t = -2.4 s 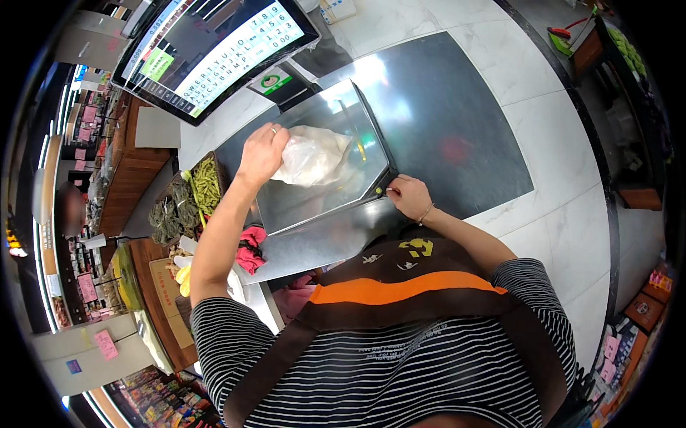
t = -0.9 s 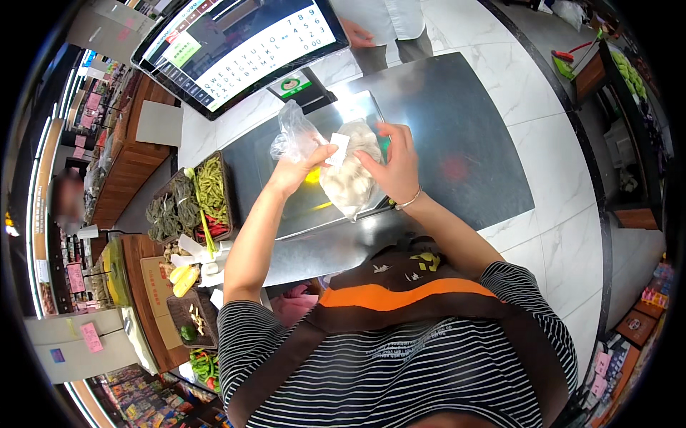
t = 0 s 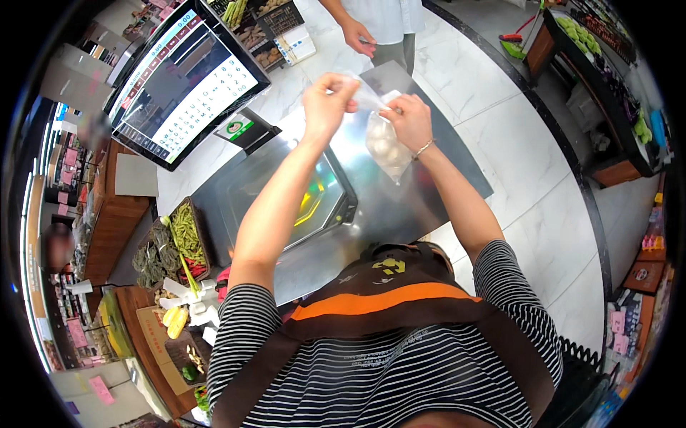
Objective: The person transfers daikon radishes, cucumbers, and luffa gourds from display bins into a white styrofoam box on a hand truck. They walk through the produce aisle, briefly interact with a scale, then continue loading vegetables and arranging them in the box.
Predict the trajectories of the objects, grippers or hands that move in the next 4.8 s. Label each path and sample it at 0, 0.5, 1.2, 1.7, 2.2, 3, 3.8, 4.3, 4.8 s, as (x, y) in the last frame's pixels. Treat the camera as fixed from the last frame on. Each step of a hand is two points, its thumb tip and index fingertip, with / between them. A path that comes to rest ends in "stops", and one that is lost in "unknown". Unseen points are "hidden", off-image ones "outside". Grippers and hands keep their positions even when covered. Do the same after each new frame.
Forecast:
clear plastic bag of garlic: (387, 141) (402, 124) (413, 133) (413, 133) (413, 133) (413, 133) (413, 133) hidden hidden
left hand: (356, 82)/(352, 86) (406, 155)/(404, 149) (376, 231)/(376, 230) (406, 243)/(407, 239) (428, 234)/(428, 220) (420, 216)/(413, 195) (400, 172)/(375, 170) (465, 90)/(465, 89) (395, 56)/(387, 49)
right hand: (383, 113)/(389, 112) (406, 115)/(411, 114) (439, 137)/(440, 134) (471, 294)/(469, 297) (455, 345)/(449, 349) (520, 280)/(517, 283) (549, 203)/(548, 206) (525, 126)/(527, 134) (459, 47)/(459, 48)

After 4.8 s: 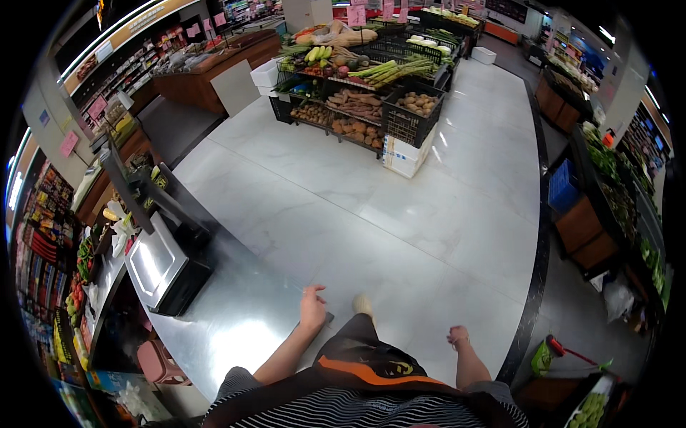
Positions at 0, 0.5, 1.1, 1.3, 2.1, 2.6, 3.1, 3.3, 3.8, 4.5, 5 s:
left hand: (318, 303)/(323, 290) (292, 180)/(298, 183) (235, 231)/(240, 238) (234, 226)/(241, 232) (187, 128)/(187, 132) (183, 135)/(183, 137) (191, 83)/(191, 85) (198, 90)/(198, 93) (218, 84)/(216, 86) (260, 58)/(262, 58) (267, 53)/(267, 54)
right hand: (446, 331)/(447, 331) (411, 257)/(407, 270) (347, 168)/(352, 171) (305, 135)/(309, 140) (261, 128)/(264, 128) (212, 93)/(214, 97) (225, 89)/(225, 92) (236, 83)/(236, 85) (252, 66)/(253, 68) (276, 70)/(276, 71) (301, 43)/(301, 45)

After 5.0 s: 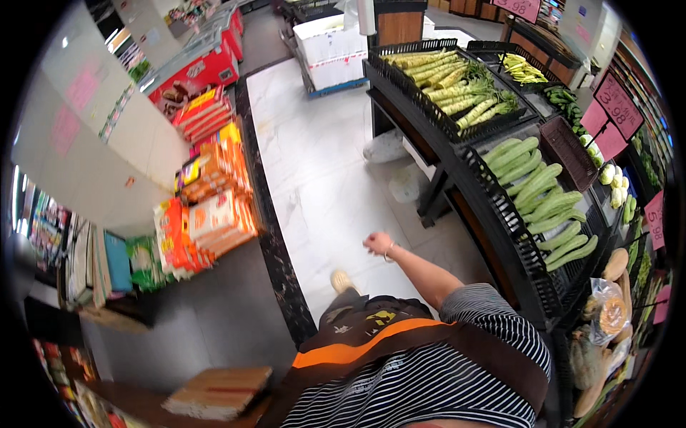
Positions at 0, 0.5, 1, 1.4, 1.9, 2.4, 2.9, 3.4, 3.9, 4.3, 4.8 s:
hand truck with metal handle: (308, 79) (308, 79) (308, 79) (308, 79) (308, 79) (289, 84) (280, 83) (280, 84) (280, 84) (283, 83) (307, 84)
yellow-green cucumber: hidden hidden (351, 26) (351, 26) (351, 26) (351, 26) (357, 38) (364, 50) (338, 61) (327, 64) (332, 70)
left hand: (309, 360)/(313, 363) (261, 187)/(263, 186) (277, 183)/(278, 189) (265, 139)/(266, 142) (288, 46)/(288, 47) (291, 43)/(287, 45) (287, 42)/(284, 45) (288, 43)/(284, 45) (288, 43)/(285, 45) (289, 44)/(285, 46) (286, 49)/(290, 49)
right hand: (363, 244)/(366, 246) (420, 236)/(417, 244) (346, 121)/(349, 126) (349, 111)/(349, 118) (348, 64)/(348, 67) (357, 34)/(359, 38) (354, 35)/(359, 40) (362, 34)/(372, 37) (337, 36)/(346, 38) (327, 37)/(335, 36) (320, 55)/(319, 58)

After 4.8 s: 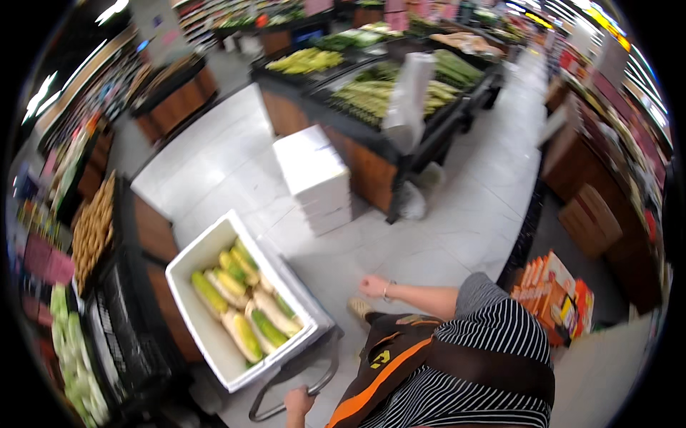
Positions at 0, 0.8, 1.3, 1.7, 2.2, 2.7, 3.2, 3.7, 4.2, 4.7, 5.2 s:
hand truck with metal handle: (302, 369) (328, 332) (362, 308) (379, 293) (398, 280) (422, 258) (445, 227) (464, 208) (474, 192) (482, 192) (492, 199)
white styrofoam box of vegetables: (242, 302) (267, 309) (310, 295) (337, 272) (383, 258) (423, 235) (462, 196) (488, 181) (498, 168) (503, 158) (498, 169)
left hand: (320, 395)/(308, 391) (355, 348)/(345, 354) (414, 296)/(412, 304) (435, 272)/(430, 279) (453, 243)/(450, 249) (468, 209)/(466, 219) (496, 175)/(493, 183) (504, 155)/(502, 160) (508, 139)/(509, 147) (512, 142)/(512, 147) (513, 140)/(514, 144)
right hand: (359, 288)/(361, 291) (493, 300)/(494, 303) (511, 248)/(509, 250) (524, 232)/(522, 235) (537, 219)/(537, 221) (530, 158)/(529, 160) (514, 168)/(512, 171) (504, 115)/(504, 119) (486, 83)/(487, 84) (482, 89)/(482, 93) (482, 89)/(482, 92)

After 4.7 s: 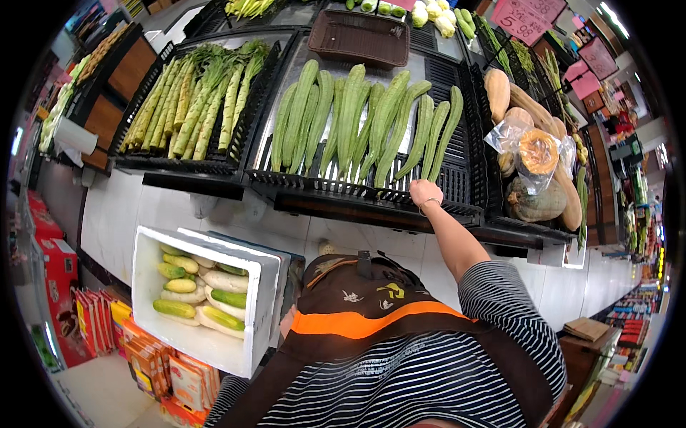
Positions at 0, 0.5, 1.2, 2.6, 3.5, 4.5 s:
hand truck with metal handle: (289, 294) (284, 317) (287, 324) (287, 324) (288, 322) (291, 284)
left hand: (296, 312)/(295, 316) (305, 313)/(305, 317) (297, 306)/(298, 315) (302, 310)/(304, 319) (304, 313)/(306, 323) (281, 309)/(281, 312)
right hand: (416, 182)/(418, 189) (419, 182)/(424, 188) (413, 177)/(419, 182) (414, 177)/(419, 182) (413, 187)/(416, 189) (411, 160)/(427, 162)

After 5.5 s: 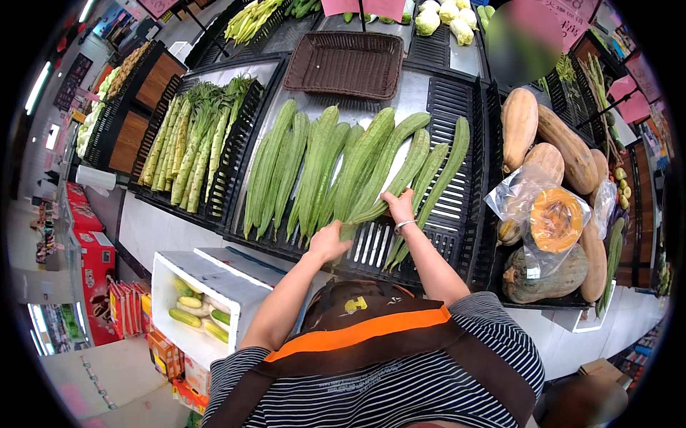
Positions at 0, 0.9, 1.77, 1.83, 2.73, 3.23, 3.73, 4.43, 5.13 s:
long green luffa gourd: (384, 166) (395, 151) (211, 233) (205, 250) (168, 358) (175, 373) (162, 348) (186, 310) (203, 289)
shorter curved green luffa gourd: (404, 175) (418, 161) (178, 322) (182, 328) (145, 350) (154, 331) (152, 333) (173, 312) (147, 312)
left hand: (350, 243)/(338, 230) (355, 234)/(343, 216) (282, 332)/(261, 317) (269, 337)/(251, 325) (179, 369)/(186, 365) (187, 394)/(178, 389) (154, 345)/(155, 342) (169, 309)/(174, 305) (182, 291)/(187, 284)
right hand: (383, 193)/(397, 191) (389, 173)/(381, 163) (214, 282)/(208, 270) (205, 294)/(200, 284) (178, 325)/(179, 314) (183, 286)/(176, 283) (181, 298)/(185, 305) (211, 283)/(218, 290) (216, 310)/(218, 295)

